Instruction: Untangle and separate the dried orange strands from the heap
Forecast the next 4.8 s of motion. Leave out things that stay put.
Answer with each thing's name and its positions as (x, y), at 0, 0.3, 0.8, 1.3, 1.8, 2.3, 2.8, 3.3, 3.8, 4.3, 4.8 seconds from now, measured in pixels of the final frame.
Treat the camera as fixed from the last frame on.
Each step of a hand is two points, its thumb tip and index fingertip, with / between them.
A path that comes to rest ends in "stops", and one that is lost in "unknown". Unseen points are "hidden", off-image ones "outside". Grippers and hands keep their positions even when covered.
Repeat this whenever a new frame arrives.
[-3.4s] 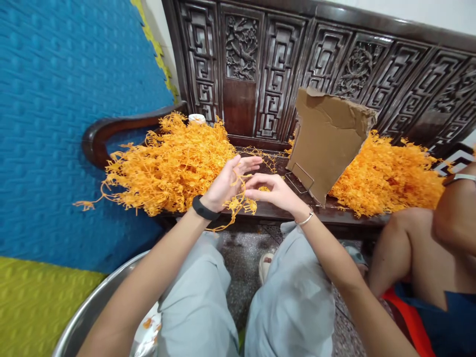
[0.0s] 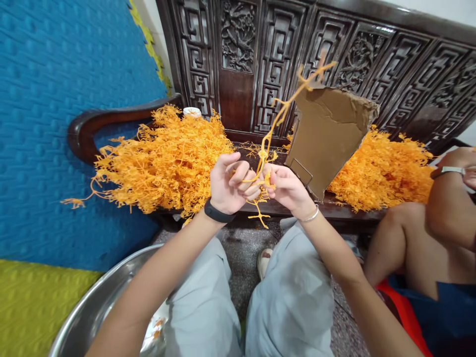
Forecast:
branching orange strand: (265, 154) (267, 155) (226, 122) (237, 177) (260, 195) (250, 201) (246, 191) (244, 201) (247, 204) (242, 211) (249, 215)
small orange sprig: hidden (269, 182) (302, 153) hidden hidden hidden hidden hidden hidden hidden hidden
thin bare orange stem: hidden hidden hidden hidden hidden (276, 172) (300, 159) hidden hidden hidden hidden
left hand: (235, 139)/(228, 183) (232, 140)/(226, 182) (195, 138)/(198, 172) (228, 141)/(249, 157) (257, 178)/(268, 164) (263, 179)/(265, 172) (262, 172)/(252, 176) (257, 167)/(249, 174) (262, 170)/(254, 179) (267, 179)/(256, 197) (273, 183)/(251, 210)
right hand: (269, 176)/(270, 182) (267, 176)/(268, 181) (298, 151)/(292, 162) (280, 180)/(282, 179) (282, 187)/(282, 185) (280, 172)/(278, 170) (316, 147)/(340, 128) (322, 146)/(328, 139) (257, 178)/(255, 171) (259, 186)/(263, 188) (269, 194)/(275, 198)

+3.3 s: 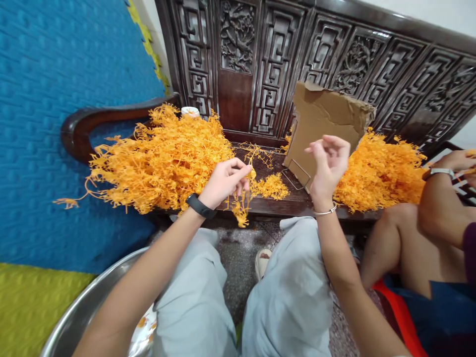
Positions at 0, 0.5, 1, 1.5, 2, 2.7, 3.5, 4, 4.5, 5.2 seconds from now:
branching orange strand: (242, 201) (245, 205) (240, 211) (247, 215) (232, 235) (250, 202) (242, 171) (248, 174) (256, 165) (242, 203)
small orange sprig: hidden hidden hidden (267, 192) (307, 201) (276, 159) hidden hidden hidden hidden
left hand: (256, 168)/(247, 174) (261, 170)/(252, 179) (265, 180)/(254, 198) (271, 184)/(249, 211) (247, 164)/(224, 197) (247, 151)/(249, 169) (231, 153)/(241, 140) (231, 152)/(243, 140) (222, 147)/(235, 145) (265, 179)/(264, 171)
right hand: (319, 148)/(325, 141) (255, 179)/(254, 172) (258, 186)/(261, 189) (267, 195)/(272, 198) (303, 200)/(301, 208) (276, 165)/(277, 158) (274, 165)/(269, 175) (251, 196)/(252, 183) (296, 154)/(296, 158) (263, 180)/(262, 179)

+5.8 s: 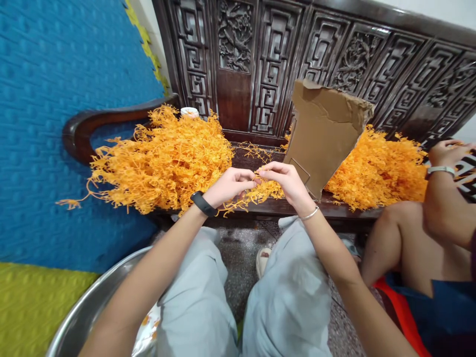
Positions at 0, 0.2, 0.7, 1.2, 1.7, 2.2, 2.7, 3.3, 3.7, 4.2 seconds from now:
branching orange strand: (242, 198) (241, 197) (240, 196) (238, 204) (219, 197) (230, 194) (233, 197) (235, 199) (231, 200) (230, 200)
small orange sprig: hidden hidden (257, 178) (264, 187) (279, 171) hidden hidden hidden hidden hidden
left hand: (259, 185)/(260, 186) (256, 182)/(255, 185) (254, 183)/(256, 188) (251, 193)/(249, 201) (234, 178)/(237, 180) (245, 176)/(247, 176) (252, 180)/(252, 179) (254, 186)/(253, 178) (252, 185)/(252, 183) (253, 184)/(251, 186)
right hand: (260, 174)/(261, 172) (258, 175)/(259, 175) (257, 175)/(260, 180) (268, 182)/(267, 187) (276, 165)/(278, 166) (272, 163)/(273, 163) (243, 187)/(251, 193) (251, 180)/(250, 179) (249, 182)/(251, 185) (250, 180)/(253, 183)

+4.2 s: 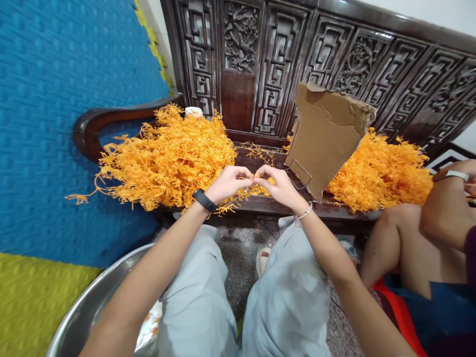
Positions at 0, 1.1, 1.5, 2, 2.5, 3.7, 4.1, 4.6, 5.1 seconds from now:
branching orange strand: (235, 198) (236, 209) (237, 200) (237, 195) (235, 195) (232, 197) (229, 205) (231, 204) (238, 202)
small orange sprig: (257, 179) (274, 185) hidden hidden hidden hidden hidden hidden hidden
small orange sprig: hidden hidden hidden hidden hidden hidden hidden (263, 176) (268, 186)
left hand: (258, 183)/(256, 185) (253, 197)/(247, 201) (257, 176)/(261, 174) (257, 168)/(256, 171) (255, 167)/(255, 171) (258, 173)/(256, 170) (261, 182)/(255, 180) (261, 181)/(258, 183) (264, 186)/(256, 192)
right hand: (254, 179)/(257, 182) (276, 186)/(273, 190) (280, 161)/(283, 159) (281, 172)/(281, 169) (277, 170)/(277, 172) (257, 177)/(263, 175) (258, 178)/(257, 175) (262, 178)/(263, 179) (268, 185)/(269, 191)

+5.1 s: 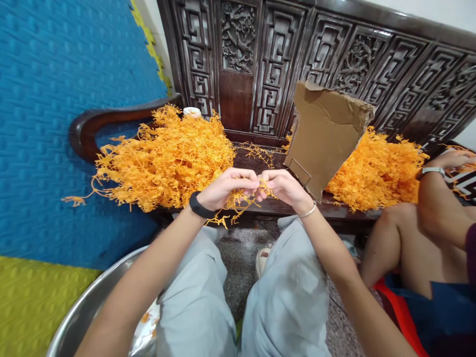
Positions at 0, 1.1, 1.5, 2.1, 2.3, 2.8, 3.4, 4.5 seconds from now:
small orange sprig: (266, 186) (279, 177) hidden hidden hidden hidden hidden hidden
left hand: (261, 187)/(252, 192) (255, 168)/(252, 174) (253, 166)/(252, 170) (253, 171)/(248, 171) (254, 169)/(247, 169) (257, 174)/(252, 176) (256, 175)/(248, 186) (249, 166)/(234, 180)
right hand: (265, 186)/(266, 191) (277, 176)/(279, 177) (274, 174)/(276, 171) (249, 183)/(250, 184) (252, 179)/(253, 179) (256, 171)/(259, 172) (252, 182)/(254, 178) (271, 174)/(270, 176)

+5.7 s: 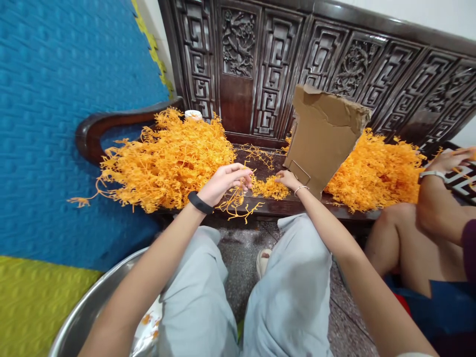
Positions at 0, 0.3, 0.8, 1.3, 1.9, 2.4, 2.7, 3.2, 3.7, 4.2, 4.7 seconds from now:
branching orange strand: (237, 201) (236, 201) (234, 202) (238, 201) (243, 204) (248, 210) (244, 213) (238, 202) (242, 202) (235, 197) (230, 194)
small orange sprig: hidden hidden hidden hidden (257, 178) (260, 182) (260, 185) (277, 159) (281, 179) hidden hidden
left hand: (253, 172)/(253, 176) (249, 169)/(250, 174) (250, 171)/(251, 177) (248, 168)/(250, 177) (249, 161)/(243, 178) (245, 161)/(239, 181) (241, 160)/(231, 186) (221, 146)/(229, 175) (225, 149)/(234, 167) (219, 153)/(233, 154) (240, 165)/(248, 155)
right hand: (275, 182)/(275, 177) (271, 177)/(271, 172) (250, 192)/(246, 181) (254, 183)/(253, 181) (259, 180)/(262, 182) (263, 182)/(267, 184) (263, 185)/(266, 187) (275, 160)/(274, 158) (279, 173)/(279, 175) (277, 175)/(276, 175) (264, 165)/(262, 167)

